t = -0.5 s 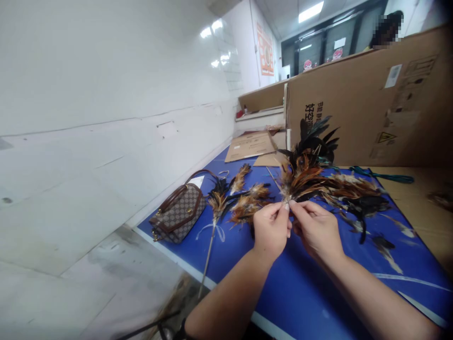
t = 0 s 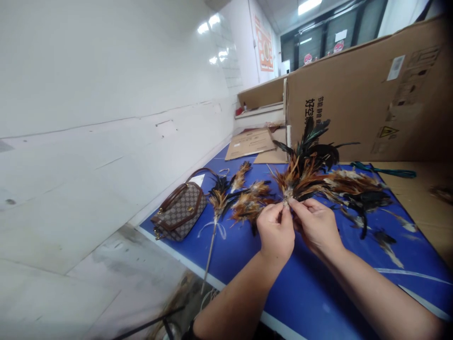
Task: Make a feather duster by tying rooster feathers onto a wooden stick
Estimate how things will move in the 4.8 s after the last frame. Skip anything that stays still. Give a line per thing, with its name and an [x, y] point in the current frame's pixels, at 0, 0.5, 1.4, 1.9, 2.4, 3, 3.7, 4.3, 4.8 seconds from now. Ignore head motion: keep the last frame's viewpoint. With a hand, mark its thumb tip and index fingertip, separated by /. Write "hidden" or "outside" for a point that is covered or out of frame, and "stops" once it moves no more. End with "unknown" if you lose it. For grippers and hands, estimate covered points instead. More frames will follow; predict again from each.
feather duster on wooden stick: [294, 181] [290, 183] [287, 187] [319, 162] [354, 166] [280, 198] [280, 200] stops
small brown feather tuft: hidden hidden hidden hidden hidden hidden hidden [260, 197] [258, 213]
left hand: [288, 207]/[295, 212] [288, 205]/[281, 206] [284, 204]/[276, 210] [314, 192]/[301, 195] [344, 206]/[321, 210] [282, 226]/[278, 230] [238, 212]/[241, 210] [265, 209]/[264, 208] [253, 221]/[263, 213]
right hand: [289, 198]/[295, 211] [286, 199]/[294, 214] [283, 203]/[284, 211] [311, 184]/[310, 197] [345, 200]/[337, 213] [279, 223]/[285, 227] [276, 223]/[289, 228] [277, 225]/[291, 231] [277, 224]/[292, 232]

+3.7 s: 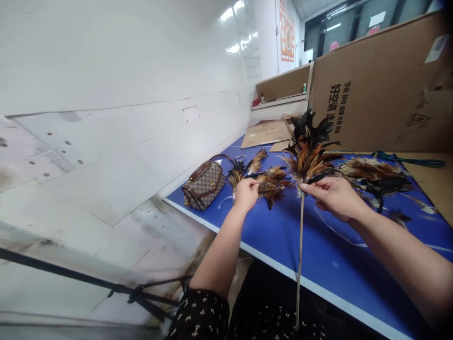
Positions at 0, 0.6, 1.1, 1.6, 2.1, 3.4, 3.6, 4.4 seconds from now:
feather duster on wooden stick: [304, 169] [306, 168] [307, 168] [308, 169] [306, 168] [300, 169] [300, 170] [327, 154]
small brown feather tuft: hidden [278, 176] [283, 178] [302, 174] hidden hidden hidden hidden
left hand: [259, 186]/[262, 185] [283, 187]/[282, 187] [278, 185]/[287, 179] [303, 191]/[308, 190] [305, 189]/[294, 189] [300, 194]/[303, 193] [300, 198]/[304, 195] [310, 185]/[320, 178]
right hand: [300, 186]/[309, 195] [301, 187]/[312, 196] [300, 187]/[312, 197] [302, 187]/[309, 197] [302, 187]/[309, 199] [299, 190]/[304, 200] [298, 190]/[302, 200] [312, 175]/[313, 190]

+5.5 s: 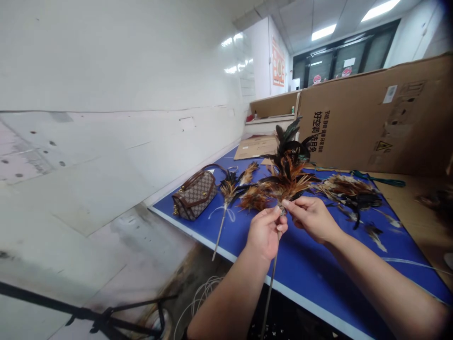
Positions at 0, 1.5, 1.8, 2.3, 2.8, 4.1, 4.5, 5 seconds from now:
feather duster on wooden stick: [287, 187] [289, 189] [290, 190] [286, 187] [290, 176] [288, 186] [289, 189] [293, 187]
left hand: [282, 209]/[279, 210] [279, 212]/[299, 228] [281, 217]/[293, 229] [283, 217]/[287, 226] [287, 198]/[287, 211] [287, 205]/[289, 207] [283, 208]/[291, 218] [288, 218]/[301, 228]
right hand: [283, 204]/[290, 215] [288, 214]/[295, 229] [288, 216]/[293, 229] [283, 215]/[286, 223] [291, 195]/[295, 206] [287, 202]/[293, 210] [288, 208]/[296, 216] [293, 218]/[303, 221]

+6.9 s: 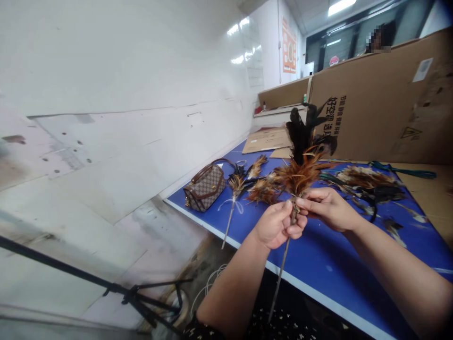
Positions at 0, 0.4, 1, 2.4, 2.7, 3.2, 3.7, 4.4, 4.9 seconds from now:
feather duster on wooden stick: [298, 178] [297, 178] [293, 174] [300, 173] [298, 171] [302, 172] [303, 173] [344, 174] [351, 185]
left hand: [293, 200]/[305, 213] [298, 205]/[301, 213] [296, 193]/[294, 204] [298, 197]/[299, 203] [296, 199]/[298, 201] [294, 202]/[298, 198] [296, 201]/[298, 207] [255, 203]/[258, 206] [264, 190]/[266, 188]
right hand: [298, 203]/[302, 213] [297, 205]/[301, 214] [294, 195]/[298, 205] [299, 189]/[309, 203] [298, 189]/[309, 202] [293, 194]/[296, 202] [298, 194]/[303, 204] [339, 186]/[344, 195] [345, 198]/[350, 207]

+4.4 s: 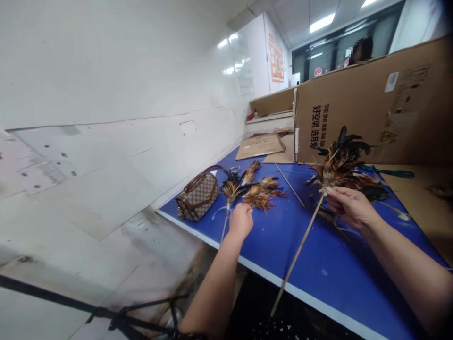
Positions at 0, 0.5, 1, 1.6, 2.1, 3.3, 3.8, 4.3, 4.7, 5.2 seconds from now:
feather duster on wooden stick: [330, 178] [338, 187] [341, 187] [336, 191] [335, 191] [327, 192] stops
small brown feather tuft: hidden hidden [258, 190] [295, 218] [296, 217] [305, 194] [307, 194] [313, 193] [318, 191] [317, 192]
left hand: [249, 209]/[251, 212] [257, 196]/[259, 194] [257, 190]/[257, 190] [286, 211]/[294, 206] [291, 225]/[288, 225] [303, 201]/[298, 204] [304, 201]/[299, 203] [310, 203]/[307, 205] [317, 209]/[310, 213] [320, 210]/[316, 215]
right hand: [326, 189]/[332, 197] [333, 200]/[339, 209] [337, 200]/[338, 207] [332, 202]/[335, 210] [333, 202]/[337, 212] [324, 205]/[327, 214] [324, 205]/[327, 215] [322, 206]/[328, 216] [322, 205]/[328, 216] [322, 204]/[324, 214]

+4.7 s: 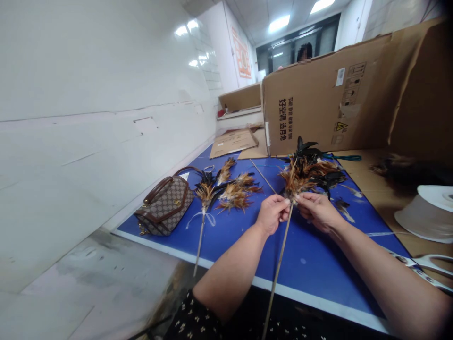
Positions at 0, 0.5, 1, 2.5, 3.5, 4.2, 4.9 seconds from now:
feather duster on wooden stick: [297, 183] [297, 183] [304, 175] [310, 172] [301, 176] [300, 178] [296, 181]
left hand: [291, 201]/[285, 205] [294, 201]/[291, 206] [305, 194]/[299, 206] [297, 195]/[302, 203] [288, 199]/[292, 204] [287, 199]/[293, 195] [285, 202]/[283, 196]
right hand: [296, 196]/[301, 205] [295, 195]/[298, 204] [301, 192]/[302, 200] [303, 191]/[300, 201] [296, 195]/[297, 201] [292, 196]/[291, 200] [289, 198]/[292, 203]

